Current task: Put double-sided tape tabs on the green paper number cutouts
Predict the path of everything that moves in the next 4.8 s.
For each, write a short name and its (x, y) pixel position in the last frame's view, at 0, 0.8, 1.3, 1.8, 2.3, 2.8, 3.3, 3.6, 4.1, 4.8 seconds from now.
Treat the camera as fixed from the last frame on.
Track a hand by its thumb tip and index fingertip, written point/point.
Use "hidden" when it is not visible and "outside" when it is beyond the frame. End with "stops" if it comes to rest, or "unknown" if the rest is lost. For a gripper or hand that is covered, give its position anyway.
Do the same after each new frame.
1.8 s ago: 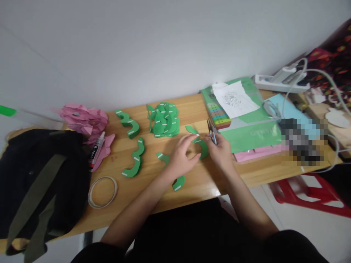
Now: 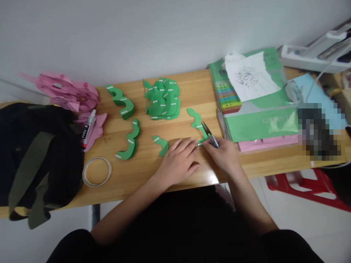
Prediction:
blue-handled thread snips: (211, 136) (214, 134) (214, 142) (142, 193) (154, 197) (184, 167) (201, 158) (182, 167) (177, 171) (190, 148)
roll of white double-sided tape: (97, 172) (97, 172) (89, 171) (129, 197) (143, 199) (136, 214) (144, 192) (151, 182) (153, 188) (100, 181)
left hand: (200, 164)/(199, 150) (203, 163)/(200, 146) (111, 174)/(117, 173) (125, 223)/(124, 223) (150, 216)/(143, 196) (112, 235)/(105, 187) (135, 215)/(128, 166) (155, 207)/(148, 160) (155, 216)/(154, 166) (112, 187)/(95, 152)
right hand: (205, 142)/(206, 148) (206, 142)/(208, 140) (207, 146)/(212, 142) (130, 210)/(137, 200) (132, 217)/(145, 209) (189, 169)/(172, 175) (204, 160)/(194, 160) (178, 173)/(186, 174) (170, 178)/(185, 182) (183, 150)/(192, 151)

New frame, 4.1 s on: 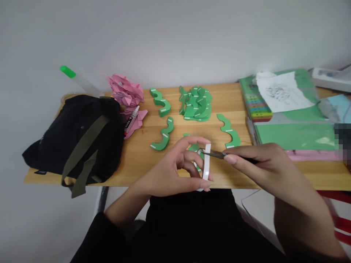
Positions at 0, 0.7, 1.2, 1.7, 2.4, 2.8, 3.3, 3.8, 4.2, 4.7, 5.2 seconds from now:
blue-handled thread snips: (226, 156) (227, 145) (245, 156) (229, 164) (224, 166) (214, 171) (214, 167) (212, 166) (216, 158) (221, 163) (219, 163)
roll of white double-sided tape: (205, 167) (144, 161) (133, 156) stops
small white tape piece: hidden hidden (182, 159) (211, 168) (207, 165) (202, 157) (205, 159) (204, 158) (201, 161) hidden hidden
left hand: (210, 188)/(209, 147) (154, 168)/(147, 135) (177, 171)/(178, 153) (206, 176)/(215, 166) (208, 169)/(204, 169) (205, 160)/(200, 159) (207, 163)/(205, 162) (206, 161)/(203, 161) (202, 161)/(197, 161) (204, 153)/(211, 146) (204, 157)/(213, 148)
right hand: (224, 158)/(229, 170) (223, 144)/(225, 150) (254, 150)/(231, 159) (213, 173)/(214, 174) (215, 171)/(208, 174) (220, 172)/(206, 180) (217, 168)/(206, 177) (214, 168)/(206, 177) (217, 162)/(208, 167) (220, 167)/(218, 159) (215, 167)/(220, 163)

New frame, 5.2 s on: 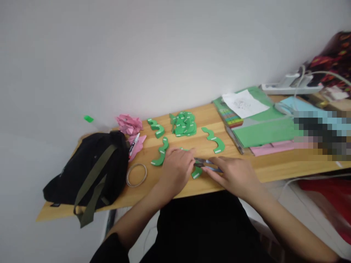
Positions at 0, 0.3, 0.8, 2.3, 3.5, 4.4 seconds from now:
blue-handled thread snips: (207, 164) (205, 158) (207, 150) (195, 149) stops
green paper number 3 cutout: (196, 168) (196, 168) (196, 168) (188, 162) stops
left hand: (192, 160)/(198, 152) (191, 158)/(194, 143) (195, 161)/(188, 142) (177, 172)/(184, 148) (178, 170)/(184, 146) (177, 169)/(183, 146)
right hand: (203, 168)/(209, 165) (203, 160)/(213, 161) (200, 154)/(203, 159) (188, 151)/(191, 155) (186, 147)/(191, 155) (189, 150)/(194, 149)

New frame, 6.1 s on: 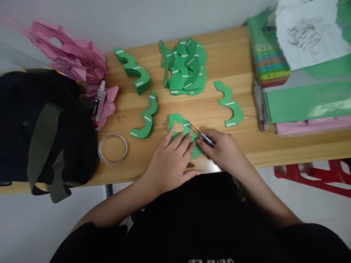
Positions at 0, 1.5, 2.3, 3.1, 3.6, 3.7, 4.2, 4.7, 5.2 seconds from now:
blue-handled thread snips: (202, 134) (226, 133) (210, 37) (160, 159) (214, 151) (221, 153) (198, 179) (200, 150) (245, 132)
roll of white double-sided tape: (113, 150) (113, 150) (113, 150) (154, 161) (185, 172) (183, 175) (182, 169) (182, 142) (193, 134)
green paper number 3 cutout: (186, 133) (194, 135) (192, 64) hidden hidden hidden hidden hidden hidden
left hand: (201, 171)/(195, 143) (187, 154)/(185, 143) (108, 152)/(112, 149) (149, 190)/(146, 187) (185, 195)/(188, 179) (187, 195)/(180, 172) (180, 187)/(187, 174) (184, 156)/(178, 149) (199, 139)/(192, 117)
right hand: (199, 141)/(203, 146) (210, 142)/(211, 144) (203, 63)/(203, 72) (145, 188)/(166, 178) (188, 181)/(212, 179) (189, 185)/(205, 180) (183, 187)/(185, 186) (188, 167)/(186, 159) (247, 142)/(230, 137)

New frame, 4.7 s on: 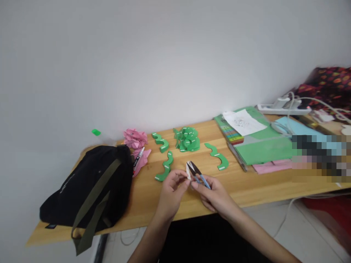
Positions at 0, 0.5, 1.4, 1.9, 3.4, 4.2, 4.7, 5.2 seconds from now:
blue-handled thread snips: (198, 175) (219, 165) (213, 166) (213, 167) (215, 173) (218, 171) (215, 169) (214, 176)
roll of white double-sided tape: (189, 172) (193, 167) (199, 174) (199, 174) (142, 188) stops
small white tape piece: hidden hidden hidden hidden (207, 180) (207, 175) (207, 175) (201, 164)
left hand: (191, 180)/(187, 178) (197, 170)/(192, 159) (203, 174)/(201, 161) (204, 174)/(201, 162) (203, 183)/(206, 178) (206, 176)/(207, 179) (207, 176)/(207, 178) (202, 166)/(201, 167)
right hand: (192, 180)/(193, 186) (218, 168)/(215, 171) (212, 169)/(228, 178) (212, 169)/(232, 177) (207, 180)/(209, 186) (209, 176)/(211, 182) (210, 175)/(210, 181) (219, 172)/(214, 189)

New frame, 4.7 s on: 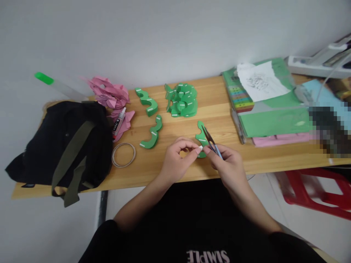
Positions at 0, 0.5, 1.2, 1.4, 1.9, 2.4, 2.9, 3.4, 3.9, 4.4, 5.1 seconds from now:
blue-handled thread snips: (212, 142) (209, 150) (206, 148) (206, 148) (207, 153) (214, 158) (219, 147) (229, 142) (218, 147) (218, 117) (214, 118)
small white tape piece: (201, 148) (195, 135) (196, 138) (196, 139) (198, 145) hidden hidden hidden hidden hidden hidden
left hand: (200, 149)/(199, 152) (196, 138)/(194, 138) (196, 140)/(196, 140) (197, 141)/(195, 141) (192, 146)/(195, 141) (196, 148)/(202, 145) (198, 148)/(203, 127) (200, 152)/(197, 129) (202, 158)/(198, 137) (197, 132)/(196, 109) (198, 133)/(198, 108)
right hand: (204, 148)/(202, 154) (216, 146)/(205, 161) (209, 146)/(205, 163) (209, 147)/(206, 163) (209, 156)/(206, 160) (210, 159)/(212, 157) (211, 152)/(217, 150) (218, 147)/(219, 151) (211, 151)/(212, 154) (209, 119)/(207, 124) (205, 120)/(202, 123)

